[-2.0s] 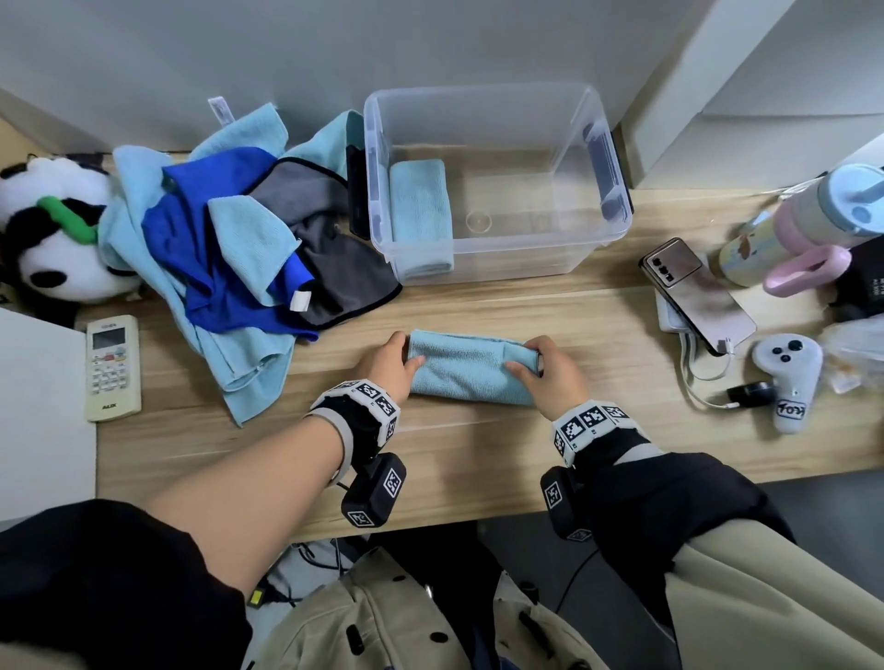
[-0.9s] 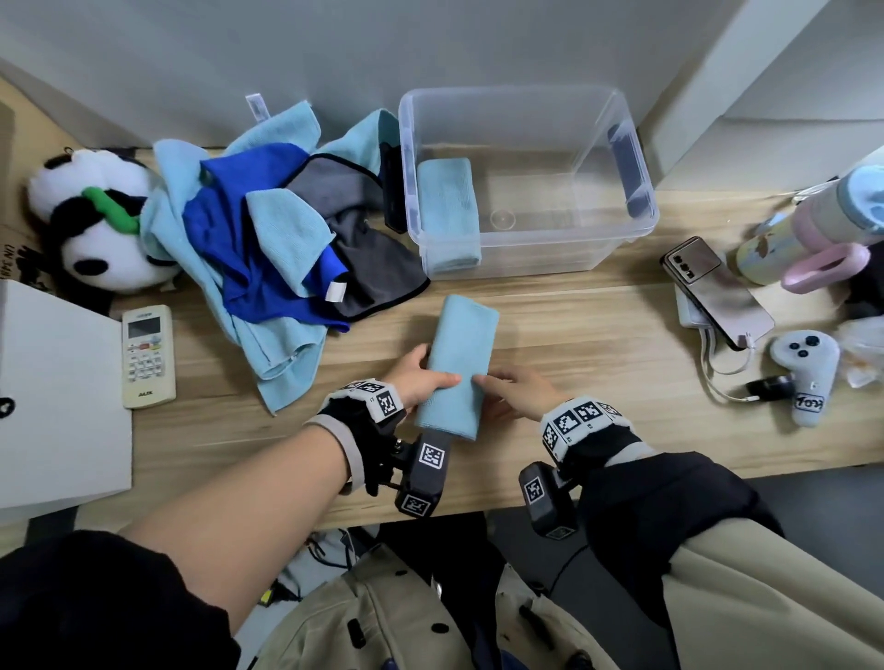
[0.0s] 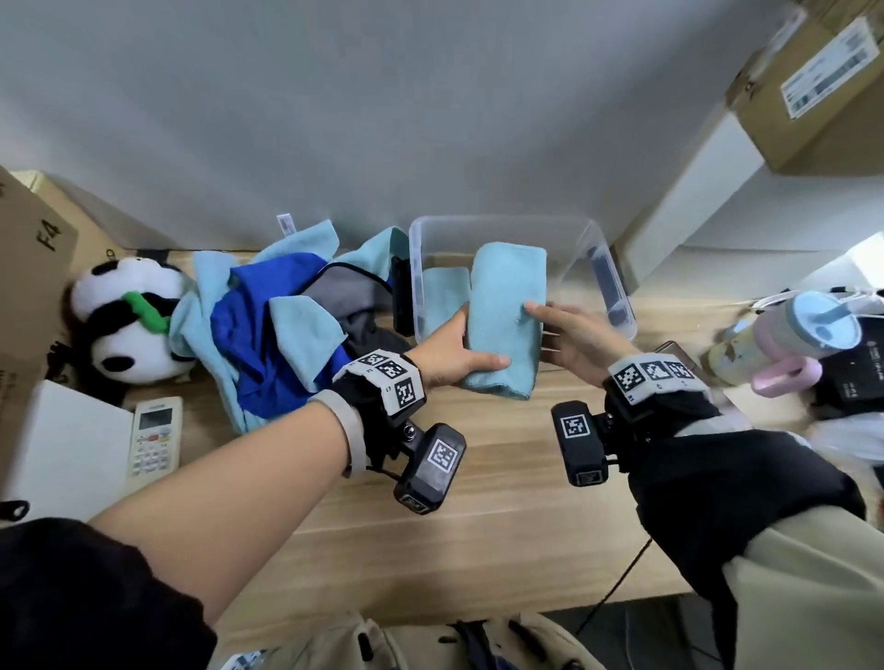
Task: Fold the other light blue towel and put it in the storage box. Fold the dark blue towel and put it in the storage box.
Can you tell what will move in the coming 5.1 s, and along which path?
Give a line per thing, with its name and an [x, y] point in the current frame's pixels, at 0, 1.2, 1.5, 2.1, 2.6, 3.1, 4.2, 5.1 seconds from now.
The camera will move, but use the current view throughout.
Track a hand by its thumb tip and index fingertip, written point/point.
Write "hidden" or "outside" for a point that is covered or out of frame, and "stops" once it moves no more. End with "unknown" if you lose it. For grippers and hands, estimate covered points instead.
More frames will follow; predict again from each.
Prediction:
dark blue and gray towel with black trim: [352, 307] [352, 307] [352, 307] [352, 307] [352, 307] [359, 342] [517, 433] [510, 382]
light blue towel with white label: [305, 336] [305, 336] [305, 336] [305, 336] [305, 336] [294, 317] [338, 328] [338, 328]
left hand: [508, 362]/[492, 306] [418, 285]/[401, 258] [391, 293]/[388, 277] [321, 385]/[279, 368] [315, 399]/[327, 376] [302, 353]/[302, 311] [519, 432]/[565, 378] [418, 314]/[420, 330]
right hand: [524, 307]/[514, 304] [512, 291]/[507, 291] [514, 276]/[514, 276] [429, 296]/[411, 298] [347, 389]/[335, 382] [352, 346]/[351, 333] [537, 380]/[542, 375] [639, 376]/[631, 374]

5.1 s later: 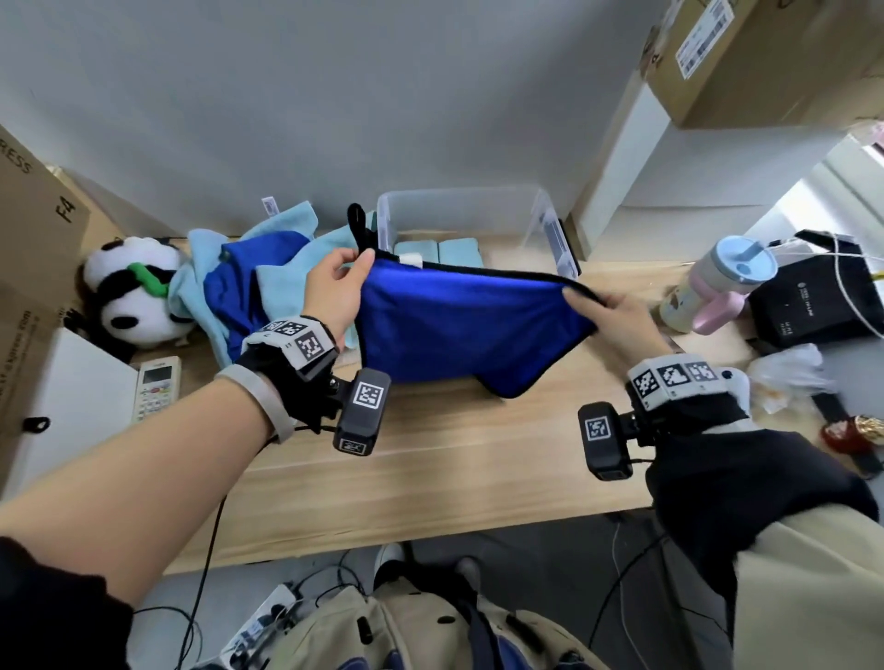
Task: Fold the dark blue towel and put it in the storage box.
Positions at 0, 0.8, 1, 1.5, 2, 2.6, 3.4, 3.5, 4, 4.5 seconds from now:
dark blue and gray towel with black trim: [467, 325] [452, 434] [451, 440] [454, 429] [455, 424] [455, 420] [451, 418] [453, 409] [484, 378] [500, 307]
left hand: [370, 248]/[370, 259] [363, 409]/[358, 418] [364, 424]/[363, 425] [368, 383]/[366, 383] [371, 372]/[369, 371] [388, 392]/[379, 396] [415, 398]/[394, 411] [434, 365]/[426, 365] [456, 308]/[468, 316] [457, 289]/[464, 290]
right hand: [562, 295]/[555, 293] [528, 437]/[518, 445] [526, 445]/[520, 448] [533, 395]/[525, 399] [530, 386]/[521, 394] [540, 409]/[548, 420] [504, 386]/[526, 388] [500, 373]/[514, 372] [518, 323]/[534, 321] [550, 287]/[536, 301]

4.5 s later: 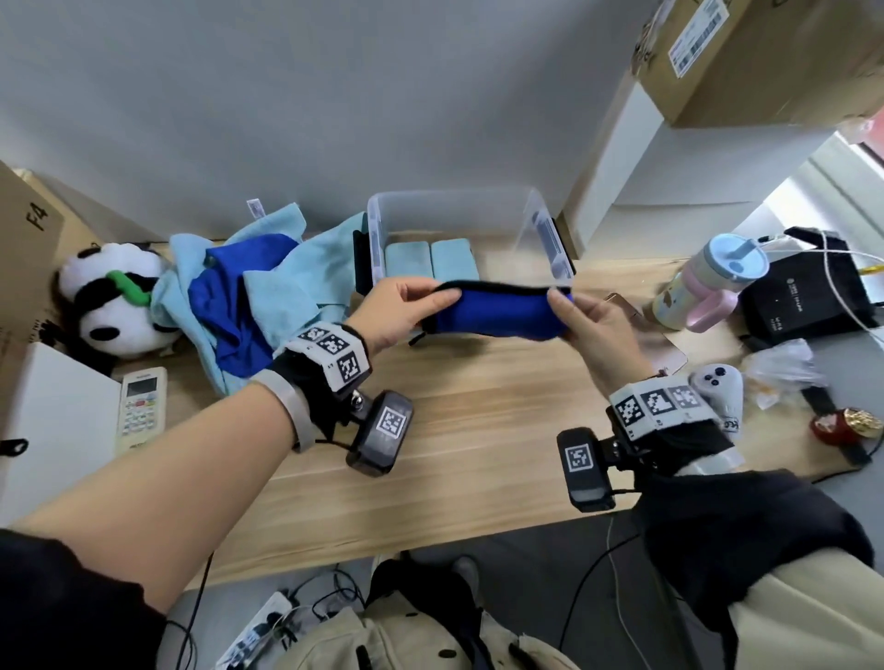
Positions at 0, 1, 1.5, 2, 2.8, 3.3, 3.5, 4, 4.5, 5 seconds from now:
dark blue and gray towel with black trim: [497, 311] [460, 427] [458, 428] [457, 428] [453, 428] [451, 415] [452, 415] [455, 419] [448, 421] [448, 423]
left hand: [454, 295]/[462, 296] [417, 448]/[418, 451] [412, 456]/[408, 455] [412, 455]/[410, 456] [410, 460]/[409, 454] [426, 451]/[423, 442] [423, 433]/[414, 424] [420, 423]/[407, 417] [426, 427]/[411, 424] [385, 419]/[386, 421]
right hand: [550, 292]/[536, 306] [489, 470]/[490, 476] [488, 475]/[507, 476] [487, 449]/[498, 459] [469, 488]/[462, 464] [469, 432]/[479, 421] [481, 426]/[493, 420] [492, 428]/[504, 427] [462, 468]/[452, 440] [459, 414]/[463, 405]

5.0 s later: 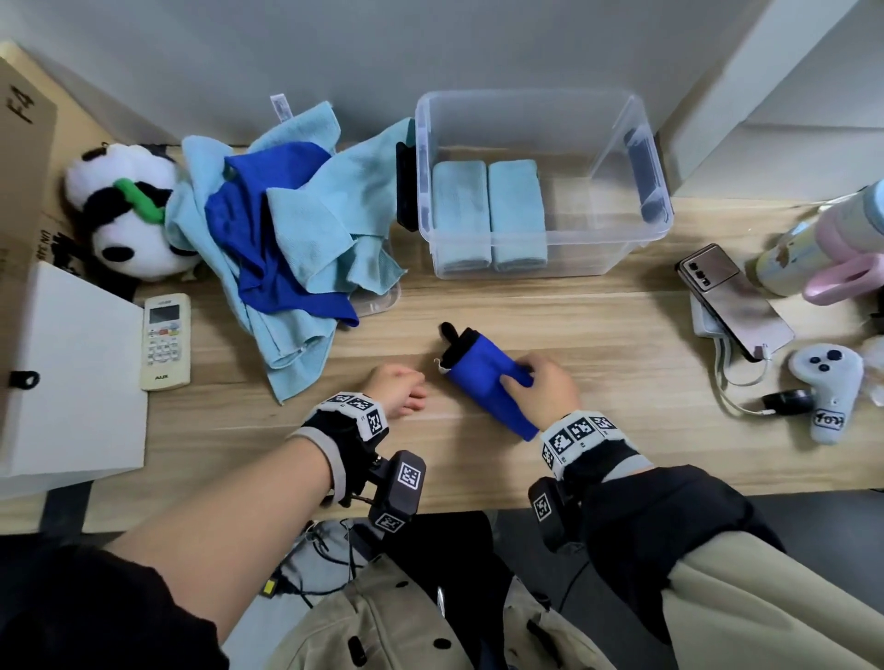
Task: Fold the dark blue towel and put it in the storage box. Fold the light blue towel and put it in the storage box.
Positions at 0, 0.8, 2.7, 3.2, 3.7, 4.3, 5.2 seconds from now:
dark blue and gray towel with black trim: [490, 383] [486, 373] [576, 214] stops
light blue towel with white label: [336, 217] [336, 217] [336, 217] [336, 217] [343, 218] [377, 212] [511, 310]
left hand: [422, 374]/[423, 376] [483, 378]/[481, 349] [428, 161]/[409, 147] [318, 243]/[322, 229] [309, 278]/[293, 270] [394, 262]/[401, 256] [500, 148]/[495, 165]
right hand: [506, 376]/[510, 366] [496, 332]/[481, 358] [584, 160]/[596, 169] [428, 223]/[431, 232] [399, 308]/[392, 319] [380, 232]/[380, 239] [523, 224]/[523, 243]

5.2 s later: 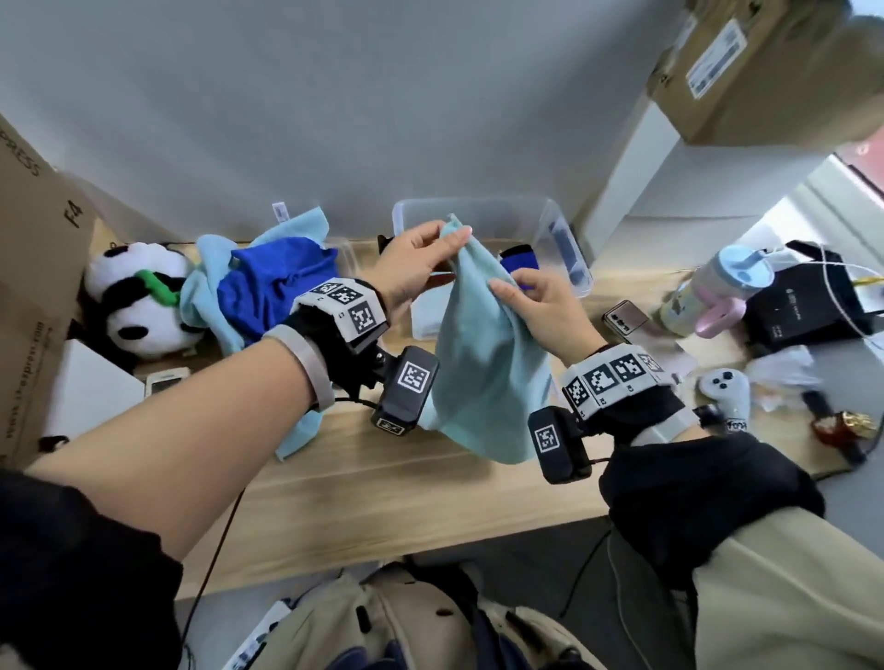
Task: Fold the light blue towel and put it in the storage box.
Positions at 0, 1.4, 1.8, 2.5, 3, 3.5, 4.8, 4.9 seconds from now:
light blue towel with white label: [483, 352] [495, 371] [485, 421] [489, 402] [484, 405] [485, 400] [493, 435] [484, 438]
left hand: [471, 235]/[469, 245] [383, 330]/[389, 340] [385, 410]/[386, 423] [391, 348]/[388, 357] [387, 365]/[382, 367] [387, 360]/[382, 363] [414, 466]/[410, 456] [408, 473]/[407, 465]
right hand: [489, 283]/[490, 296] [597, 359]/[581, 366] [569, 441]/[565, 434] [587, 385]/[582, 379] [573, 369]/[577, 375] [572, 358]/[576, 362] [531, 456]/[518, 400] [523, 452]/[505, 397]

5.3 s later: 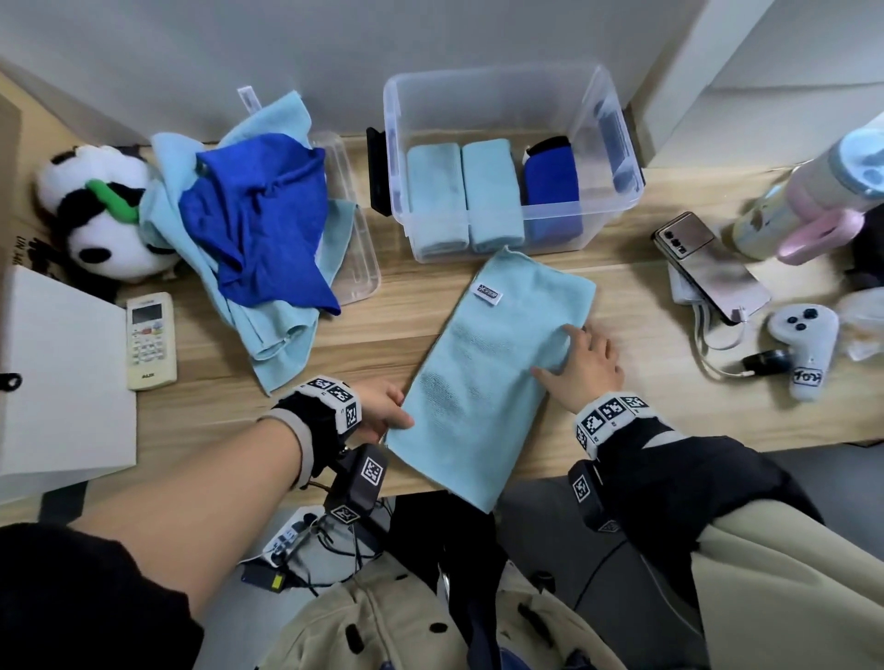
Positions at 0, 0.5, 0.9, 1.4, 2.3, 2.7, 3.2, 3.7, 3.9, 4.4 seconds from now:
light blue towel with white label: [490, 376] [488, 380] [493, 362] [543, 281] [497, 354] [493, 374] [495, 370] [488, 352] stops
left hand: [401, 424]/[404, 421] [414, 381]/[413, 385] [479, 279]/[450, 238] [483, 183]/[469, 172] [430, 397]/[433, 401] [438, 419]/[440, 422] [455, 307]/[445, 278] [440, 332]/[446, 318] [468, 393]/[471, 365] [431, 397]/[434, 390]
right hand: [534, 371]/[565, 329] [538, 298]/[543, 305] [523, 276]/[523, 251] [611, 166]/[607, 166] [531, 409]/[522, 407] [531, 438]/[529, 433] [531, 433]/[530, 434] [526, 405]/[519, 395] [520, 410]/[512, 405] [530, 409]/[528, 399]

